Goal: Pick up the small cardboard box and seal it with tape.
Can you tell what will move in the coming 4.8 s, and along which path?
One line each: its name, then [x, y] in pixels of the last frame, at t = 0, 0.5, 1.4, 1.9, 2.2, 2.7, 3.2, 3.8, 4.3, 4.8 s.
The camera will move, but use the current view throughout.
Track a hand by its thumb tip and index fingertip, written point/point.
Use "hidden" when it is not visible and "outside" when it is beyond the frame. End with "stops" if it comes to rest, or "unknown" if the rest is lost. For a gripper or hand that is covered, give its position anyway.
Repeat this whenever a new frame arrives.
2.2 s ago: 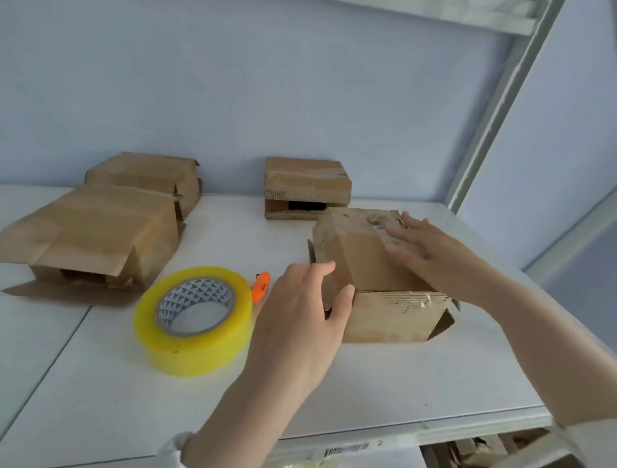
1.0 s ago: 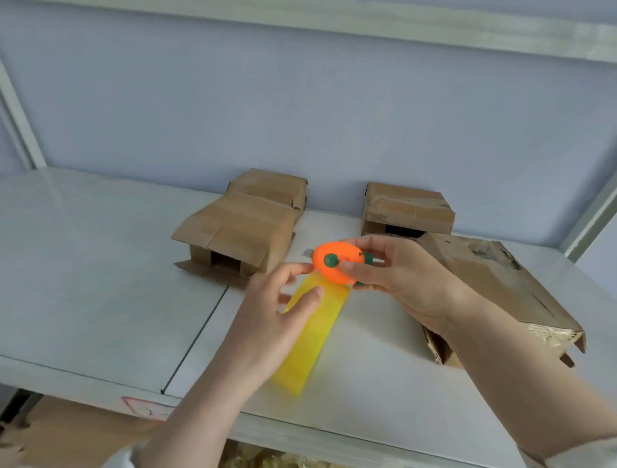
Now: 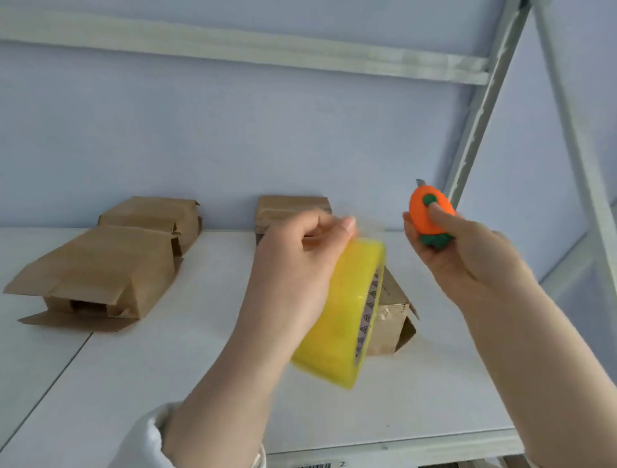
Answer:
yellow tape roll: [342, 311] [417, 322] [383, 229] [381, 232] [377, 223] [368, 219] [369, 215] [372, 220] [389, 280] [410, 357]
orange carrot-shaped cutter: [432, 215] [438, 326] stops
small cardboard box: [390, 314] [390, 314] [390, 314] [390, 314] [390, 314] [390, 314] [353, 310] [351, 310] [339, 304] [348, 298]
left hand: [355, 213]/[359, 233] [417, 222]/[426, 233] [386, 173]/[377, 178] [369, 178]/[365, 186] [356, 186]/[351, 197] [349, 232]/[347, 238] [346, 235]/[339, 237] [333, 236]/[330, 235] [344, 235]/[330, 235] [358, 232]/[331, 234]
right hand: [428, 203]/[426, 203] [444, 300]/[450, 294] [383, 228]/[377, 228] [363, 258]/[367, 244] [395, 186]/[371, 221] [371, 193]/[356, 214] [369, 187]/[356, 203] [367, 223]/[353, 224] unknown

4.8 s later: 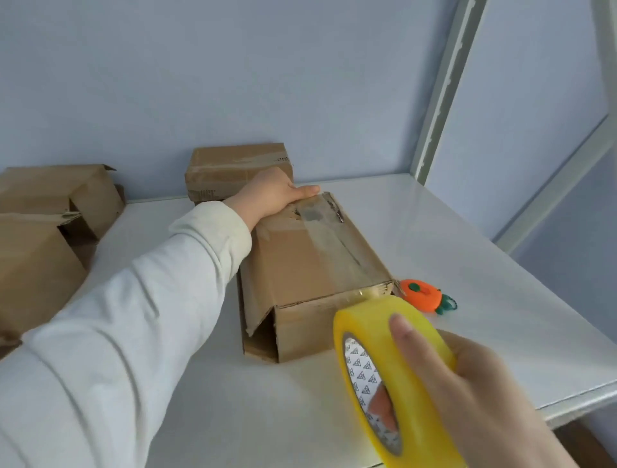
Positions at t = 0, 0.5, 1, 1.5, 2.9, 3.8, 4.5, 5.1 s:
yellow tape roll: [397, 386] [413, 404] [403, 233] [393, 18] [387, 332] [309, 169] [360, 296] [368, 346]
small cardboard box: [313, 275] [325, 276] [288, 240] [297, 160] [298, 241] [298, 261] [288, 254] [295, 253]
left hand: [320, 187]/[283, 194] [325, 354]/[341, 260] [292, 220]/[307, 171] [313, 212]/[290, 90] [315, 198]/[299, 148] [270, 173]/[261, 192] [258, 179]/[257, 190] [312, 289]/[314, 217]
right hand: [413, 319]/[370, 361] [417, 317]/[384, 358] [405, 145]/[393, 182] outside/[355, 4] [373, 252]/[350, 299] [299, 167]/[294, 188] [372, 238]/[342, 293] [396, 399]/[333, 339]

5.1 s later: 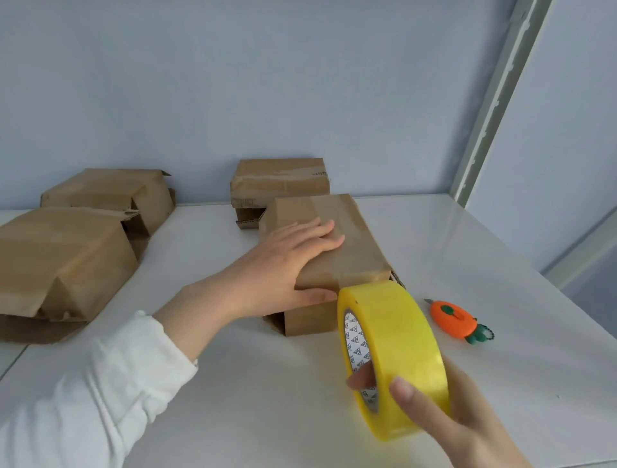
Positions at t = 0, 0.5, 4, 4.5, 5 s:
yellow tape roll: [392, 359] [376, 319] hidden hidden [362, 356]
orange carrot-shaped cutter: [455, 319] [455, 319] [371, 250] [399, 213] [342, 221]
small cardboard box: [326, 262] [326, 237] [327, 248] stops
left hand: [340, 300]/[347, 230] [335, 248]/[344, 208] unknown
right hand: [418, 413]/[357, 349] [363, 275]/[354, 308] [378, 264]/[367, 251] [403, 222]/[407, 209] [347, 259]/[344, 217]

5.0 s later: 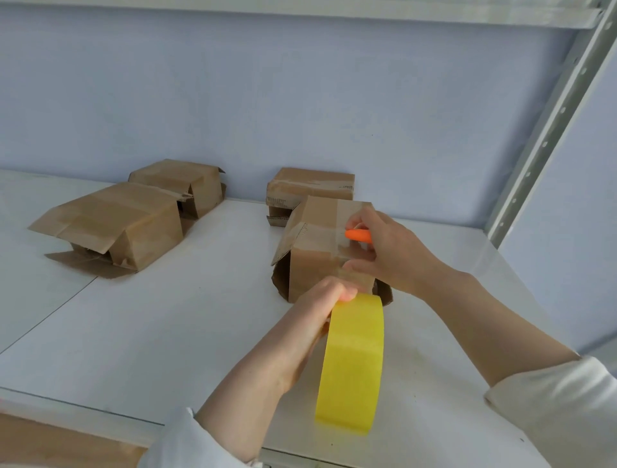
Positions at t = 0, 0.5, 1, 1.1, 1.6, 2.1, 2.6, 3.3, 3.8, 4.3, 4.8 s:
yellow tape roll: [350, 362] [354, 373] [354, 364] [333, 344] [195, 296] [222, 234] stops
orange carrot-shaped cutter: [360, 234] [359, 262] [351, 248] [343, 243] [246, 234] [251, 244] stops
small cardboard box: [328, 249] [328, 249] [328, 249] [328, 249] [328, 249] [328, 249] [332, 249] [342, 308] [347, 260] [349, 286] [345, 297]
left hand: [344, 285]/[343, 273] [348, 321]/[368, 303] [351, 320]/[343, 345] [341, 308]/[330, 328] [157, 231]/[170, 265] [240, 217]/[217, 251] [357, 263]/[348, 214] [330, 228]/[323, 235] [315, 206]/[303, 204] [331, 207]/[324, 189] [342, 225]/[340, 208]
right hand: [341, 262]/[346, 225] [327, 281]/[330, 256] [321, 264]/[329, 253] [304, 252]/[313, 245] [184, 213]/[197, 205] [339, 245]/[340, 223] [343, 259]/[340, 230] [402, 252]/[401, 249] [339, 308]/[349, 255] [381, 265]/[377, 235] [356, 259]/[354, 242]

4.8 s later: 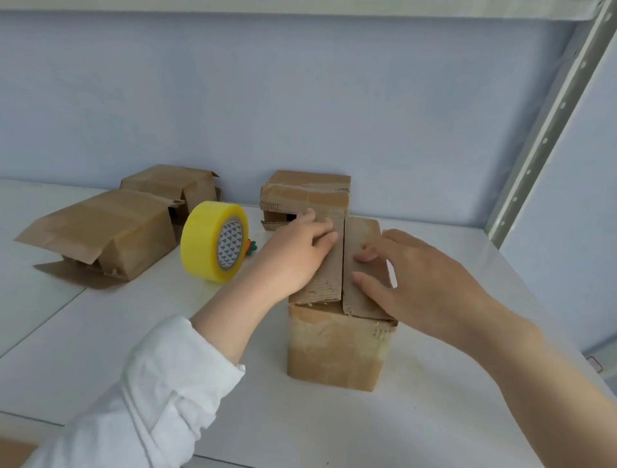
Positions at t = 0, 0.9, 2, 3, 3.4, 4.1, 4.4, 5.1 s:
yellow tape roll: [215, 241] [215, 241] [170, 312] [202, 228] [231, 230] [281, 174] [323, 204] [346, 193]
orange carrot-shaped cutter: [251, 248] hidden [237, 241] [297, 142] [418, 311] [329, 334] hidden hidden
small cardboard box: [340, 304] [322, 296] [323, 302] stops
left hand: [335, 229]/[334, 211] [293, 230]/[300, 210] [149, 262]/[155, 226] [185, 118]/[170, 143] [203, 114]/[202, 130] [257, 58]/[247, 63] [321, 139]/[311, 141] [355, 190]/[354, 188]
right hand: [350, 265]/[347, 247] [325, 227]/[329, 212] [160, 234]/[194, 211] [256, 116]/[258, 128] [408, 293]/[420, 298] [231, 194]/[250, 191] [286, 166]/[298, 200] [340, 162]/[386, 143]

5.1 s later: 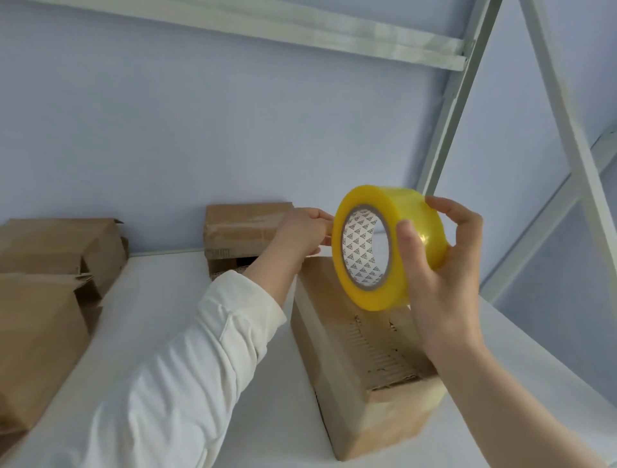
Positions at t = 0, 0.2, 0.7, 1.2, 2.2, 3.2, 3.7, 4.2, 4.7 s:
yellow tape roll: [388, 248] [382, 247] [370, 248] [371, 248] [436, 316] outside [540, 264] [393, 171] [366, 167]
small cardboard box: [366, 359] [366, 359] [372, 362] [370, 361] [366, 368] [390, 389] [429, 360] [402, 327] [365, 296]
left hand: [335, 225]/[339, 225] [334, 244]/[336, 243] [329, 253]/[328, 261] [331, 251]/[308, 233] [337, 251]/[331, 262] [407, 422]/[407, 321] [388, 267]/[388, 275] [418, 319]/[343, 161] [385, 272]/[349, 200]
right hand: [403, 223]/[429, 196] [390, 184]/[401, 178] [364, 169]/[373, 172] [362, 169]/[372, 173] [453, 226]/[426, 207] [481, 425]/[451, 380] [590, 189]/[464, 194] [388, 81]/[356, 129] [351, 136]/[342, 164]

